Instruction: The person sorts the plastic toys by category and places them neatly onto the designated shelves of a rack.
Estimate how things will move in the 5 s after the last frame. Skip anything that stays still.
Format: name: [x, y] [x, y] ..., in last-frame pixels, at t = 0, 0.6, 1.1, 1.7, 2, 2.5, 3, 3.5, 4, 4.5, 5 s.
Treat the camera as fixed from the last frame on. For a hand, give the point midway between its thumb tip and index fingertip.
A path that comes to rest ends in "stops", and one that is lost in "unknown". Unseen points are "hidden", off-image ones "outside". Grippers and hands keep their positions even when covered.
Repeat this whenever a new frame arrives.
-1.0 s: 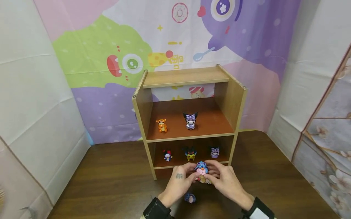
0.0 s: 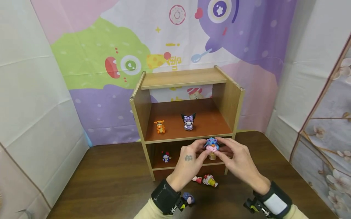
blue Stitch ice cream cone toy: [212, 148] [213, 132] [215, 121] [216, 117] stops
yellow cone toy with pink and red topping: [210, 181] [210, 181] [210, 181] [210, 181] [210, 181] [210, 181] [210, 181] [210, 181] [208, 180] [206, 186] [203, 188]
left hand: [206, 144] [208, 129] [210, 120] [211, 116] [211, 116] [210, 117] [208, 123] [211, 156] [200, 183] stops
right hand: [212, 145] [213, 130] [214, 121] [215, 118] [214, 118] [215, 121] [219, 132] [211, 165] [207, 177] [205, 180] [204, 183]

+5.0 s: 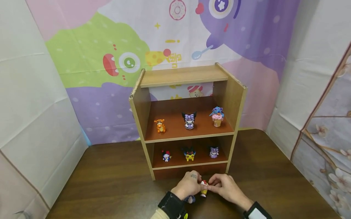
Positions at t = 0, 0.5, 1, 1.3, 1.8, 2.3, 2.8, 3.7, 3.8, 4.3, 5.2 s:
yellow cone toy with pink and red topping: [204, 188] [203, 185] [203, 185] [203, 184] [200, 169] [196, 152] [194, 132] [189, 89] [188, 83] [188, 71] [187, 70]
left hand: [201, 181] [198, 181] [198, 183] [199, 181] [196, 166] [191, 150] [190, 131] [184, 89] [183, 84] [181, 71] [182, 68]
right hand: [204, 182] [202, 180] [201, 181] [200, 179] [198, 165] [194, 150] [193, 131] [187, 88] [186, 83] [186, 71] [186, 68]

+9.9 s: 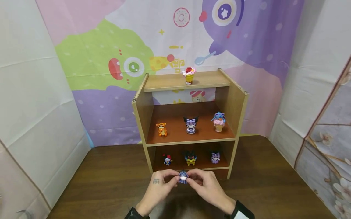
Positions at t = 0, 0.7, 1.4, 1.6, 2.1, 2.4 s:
dark blue Eeyore figurine: [183, 177] [177, 144] [167, 106] [165, 95] [157, 80] [154, 80]
left hand: [179, 173] [173, 143] [163, 106] [161, 97] [154, 84] [151, 84]
right hand: [183, 174] [177, 143] [170, 106] [168, 97] [160, 82] [157, 81]

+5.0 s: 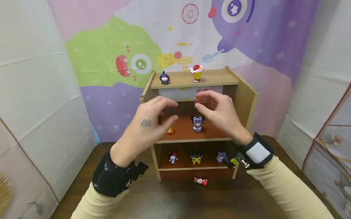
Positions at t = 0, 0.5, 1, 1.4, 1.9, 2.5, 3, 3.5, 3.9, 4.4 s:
pink Piglet figurine: [201, 181] [201, 181] [201, 182] [199, 186] [197, 189] [199, 186] [201, 185] [204, 177] [209, 158] [219, 121]
left hand: [176, 112] [195, 162] [196, 183] [195, 181] [195, 185] [197, 183] [199, 183] [202, 175] [206, 156] [215, 121]
right hand: [193, 102] [200, 148] [202, 175] [197, 181] [196, 181] [198, 181] [199, 181] [202, 173] [207, 154] [217, 119]

